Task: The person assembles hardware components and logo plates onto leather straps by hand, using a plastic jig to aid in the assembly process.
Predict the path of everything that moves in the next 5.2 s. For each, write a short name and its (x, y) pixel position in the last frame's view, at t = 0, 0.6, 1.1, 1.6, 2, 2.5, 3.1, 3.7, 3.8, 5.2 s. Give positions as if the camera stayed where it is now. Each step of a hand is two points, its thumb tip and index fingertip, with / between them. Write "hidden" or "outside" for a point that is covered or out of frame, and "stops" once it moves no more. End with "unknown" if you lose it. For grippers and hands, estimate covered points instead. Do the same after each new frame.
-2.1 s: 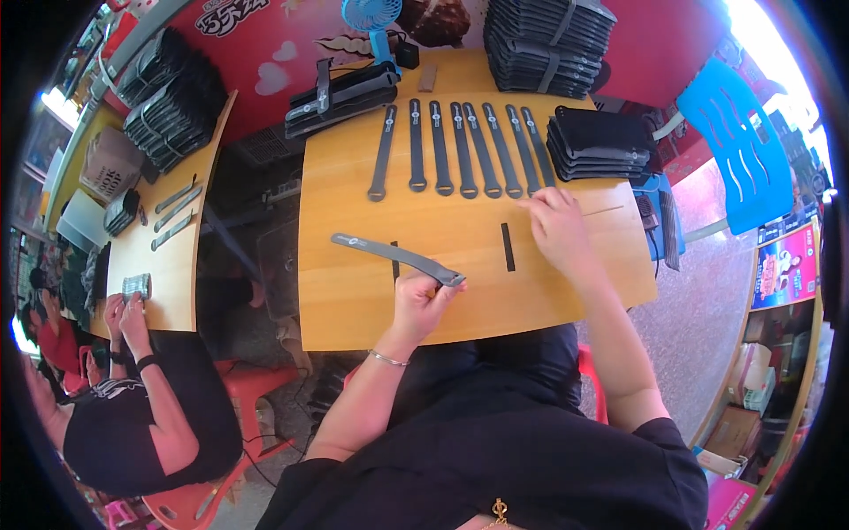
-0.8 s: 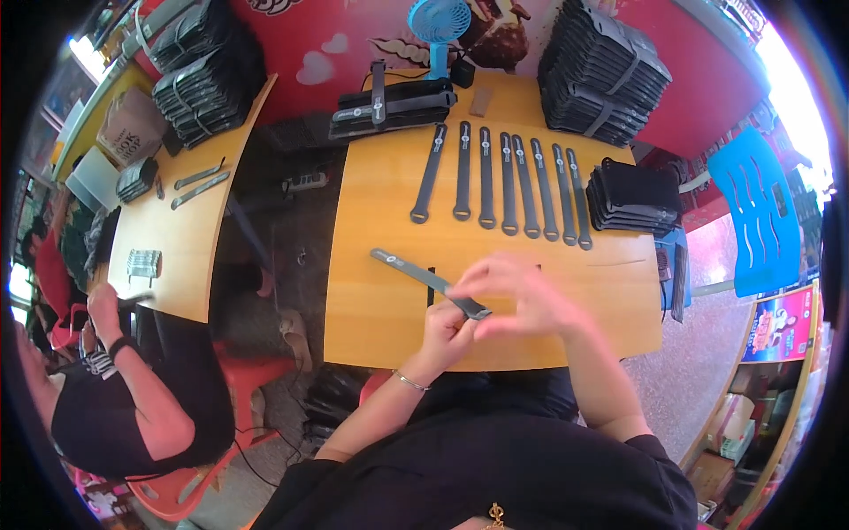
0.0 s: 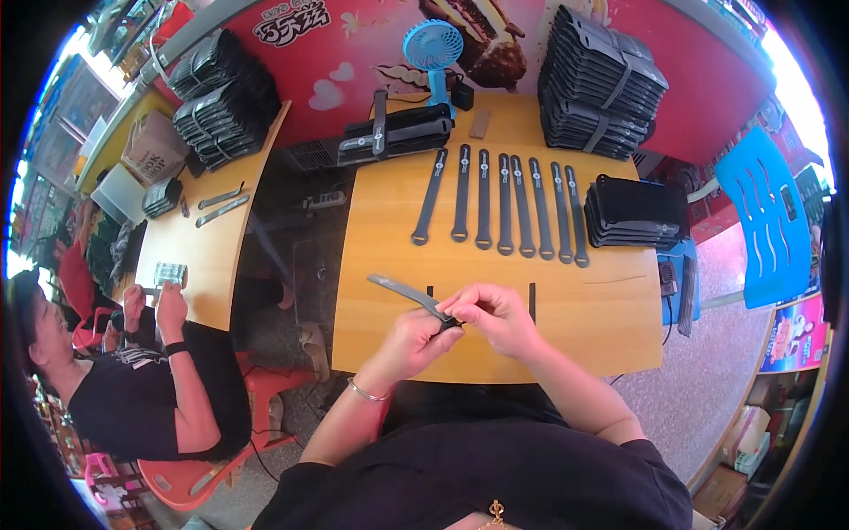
black strap with white logo: (418, 297) (429, 285) (441, 298) (466, 325) (465, 338) (492, 329) (480, 289) stops
black strap with white logo: (418, 295) (428, 283) (435, 312) (567, 261) (631, 291) (562, 317) (570, 295) (568, 294) (567, 293) (562, 285)
left hand: (461, 330)/(451, 335) (451, 316)/(458, 294) (440, 320)/(442, 300) (434, 348)/(436, 364) (446, 353)/(443, 361) (463, 334)/(459, 334) (431, 288)/(435, 280) (428, 286)/(428, 278) stops
right hand: (459, 308)/(458, 313) (447, 316)/(454, 309) (436, 345)/(415, 324) (630, 203)/(613, 195) (648, 244)/(643, 233) (542, 325)/(540, 317) (546, 283)/(552, 286) stops

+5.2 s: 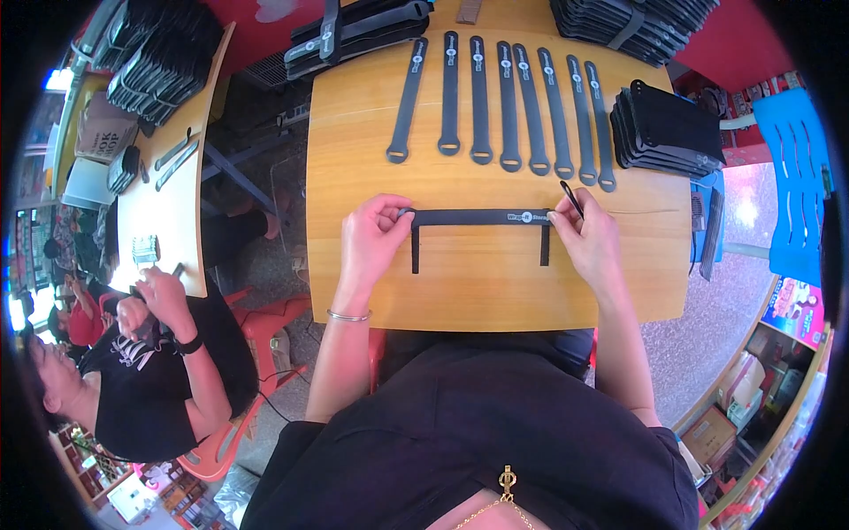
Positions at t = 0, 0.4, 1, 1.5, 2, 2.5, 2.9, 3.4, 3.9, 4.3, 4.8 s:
black strap with white logo: (581, 215) (573, 213) (522, 261) (563, 260) (480, 243) (476, 240) (476, 233) (477, 223) stops
left hand: (412, 214)/(409, 204) (414, 214)/(410, 204) (498, 274)/(498, 221) (519, 272)/(510, 209) (438, 222)/(441, 214) (409, 234)/(409, 223) (401, 228)/(411, 218) (404, 217)/(400, 214) stops
right hand: (558, 213)/(569, 209) (556, 213)/(570, 203) (511, 275)/(511, 260) (552, 208)/(543, 240) (528, 265)/(514, 270) (558, 239)/(548, 236) (559, 231)/(554, 223) (560, 222)/(564, 217) (558, 220)/(562, 213) stops

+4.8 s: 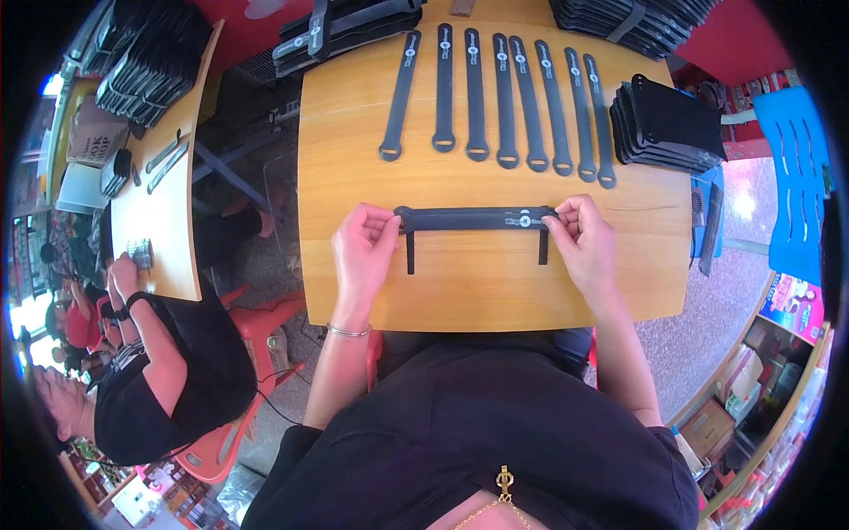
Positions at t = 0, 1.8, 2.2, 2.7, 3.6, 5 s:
black strap with white logo: (402, 95) (381, 105) (455, 205) (486, 243) (474, 226) (474, 226)
left hand: (400, 216)/(394, 218) (378, 151)/(363, 133) (394, 239)/(395, 226) (402, 239)/(404, 229) (399, 221)/(393, 222) (398, 221)/(393, 221)
right hand: (551, 216)/(565, 209) (565, 211)/(570, 196) (534, 234)/(558, 177) (565, 235)/(566, 229) (557, 223)/(566, 215) (553, 222)/(562, 218)

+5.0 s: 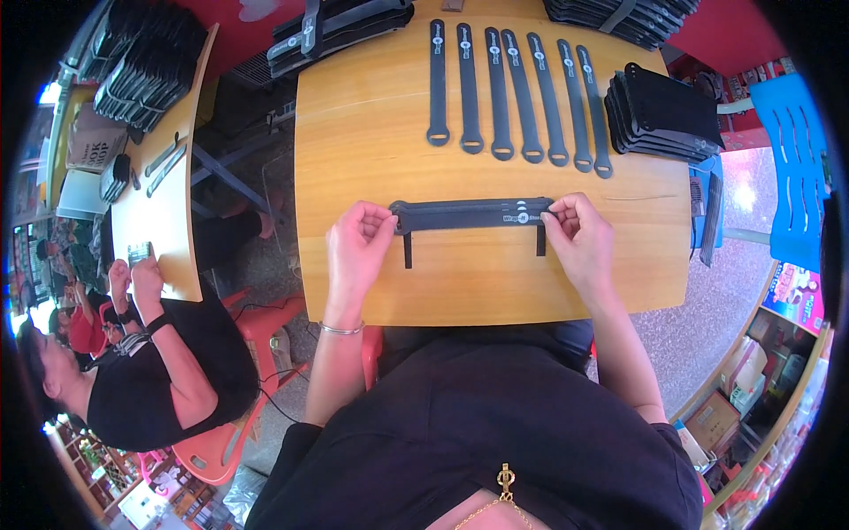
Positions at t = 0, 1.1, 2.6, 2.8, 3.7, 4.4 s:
black strap with white logo: (436, 82) (436, 82) (481, 236) (475, 230) (472, 226) (472, 223)
left hand: (395, 216)/(390, 216) (427, 154)/(430, 136) (406, 236)/(406, 225) (400, 229)/(398, 222) (399, 221)/(392, 222) (397, 221)/(392, 222)
right hand: (551, 213)/(560, 209) (566, 210)/(573, 191) (564, 230)/(559, 223) (562, 224)/(563, 215) (554, 218)/(568, 216) (552, 216)/(565, 214)

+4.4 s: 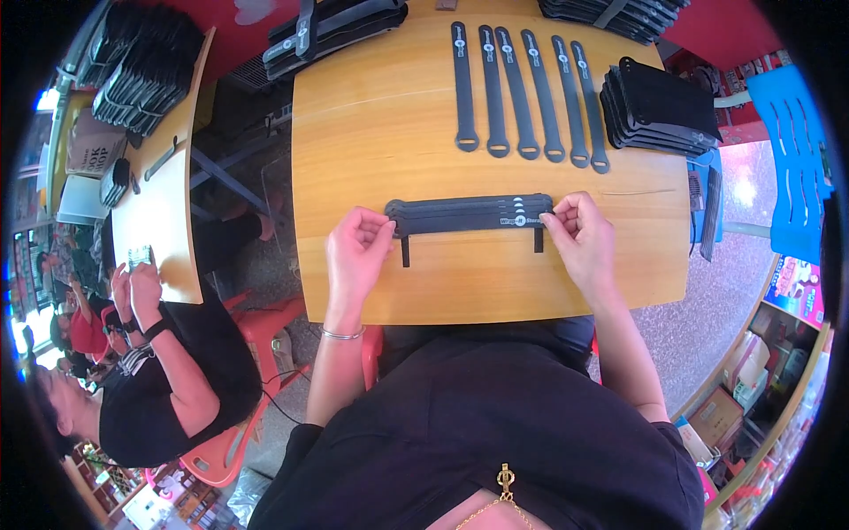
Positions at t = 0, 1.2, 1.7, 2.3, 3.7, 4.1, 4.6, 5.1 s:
black strap with white logo: (463, 86) (463, 86) (442, 86) (451, 164) (468, 231) stops
left hand: (395, 220)/(389, 222) (386, 218)/(380, 219) (443, 136)/(437, 126) (404, 205)/(406, 194) (395, 228)/(390, 228) stops
right hand: (549, 213)/(562, 210) (555, 211)/(564, 201) (563, 204)/(566, 197) (554, 217)/(565, 178) (553, 226)/(561, 219) (553, 224)/(560, 218) (547, 223)/(560, 215) (545, 223)/(559, 215)

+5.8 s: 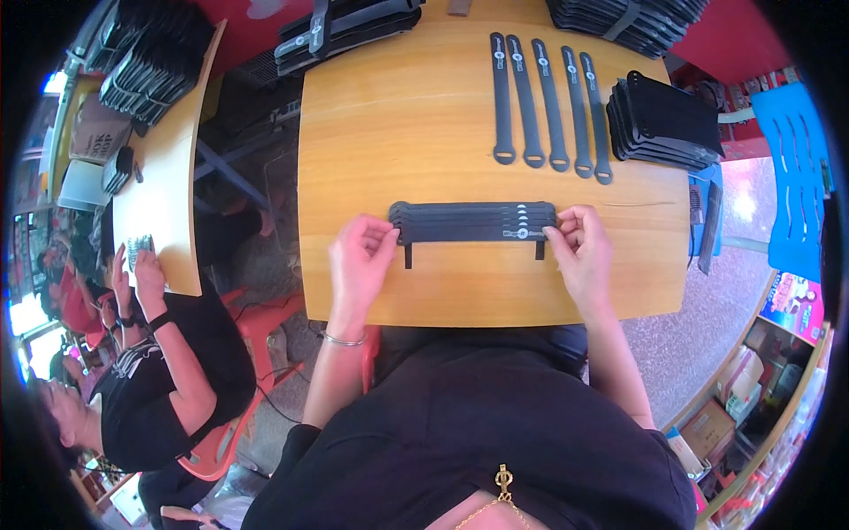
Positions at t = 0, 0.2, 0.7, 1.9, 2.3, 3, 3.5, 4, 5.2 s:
black strap with white logo: (501, 98) (501, 98) (480, 96) (481, 254) (474, 243) (473, 239) (472, 238) (472, 238) (479, 237)
black strap with white logo: (525, 101) (525, 101) (525, 101) (525, 101) (525, 101) (525, 101) (525, 101) (525, 101) (507, 97)
left hand: (397, 229)/(391, 229) (389, 222)/(385, 220) (480, 145)/(479, 128) (400, 257)/(403, 244) (395, 237)/(391, 233) (398, 231)/(391, 232) (397, 233)/(390, 234) (397, 232)/(390, 233) (504, 146)/(511, 133)
right hand: (551, 228)/(566, 216) (567, 224)/(576, 211) (574, 223)/(579, 213) (562, 250)/(552, 238) (559, 242)/(558, 226) (555, 236)/(567, 223) (553, 235)/(565, 226) (552, 234)/(566, 226) (571, 231)/(581, 212)

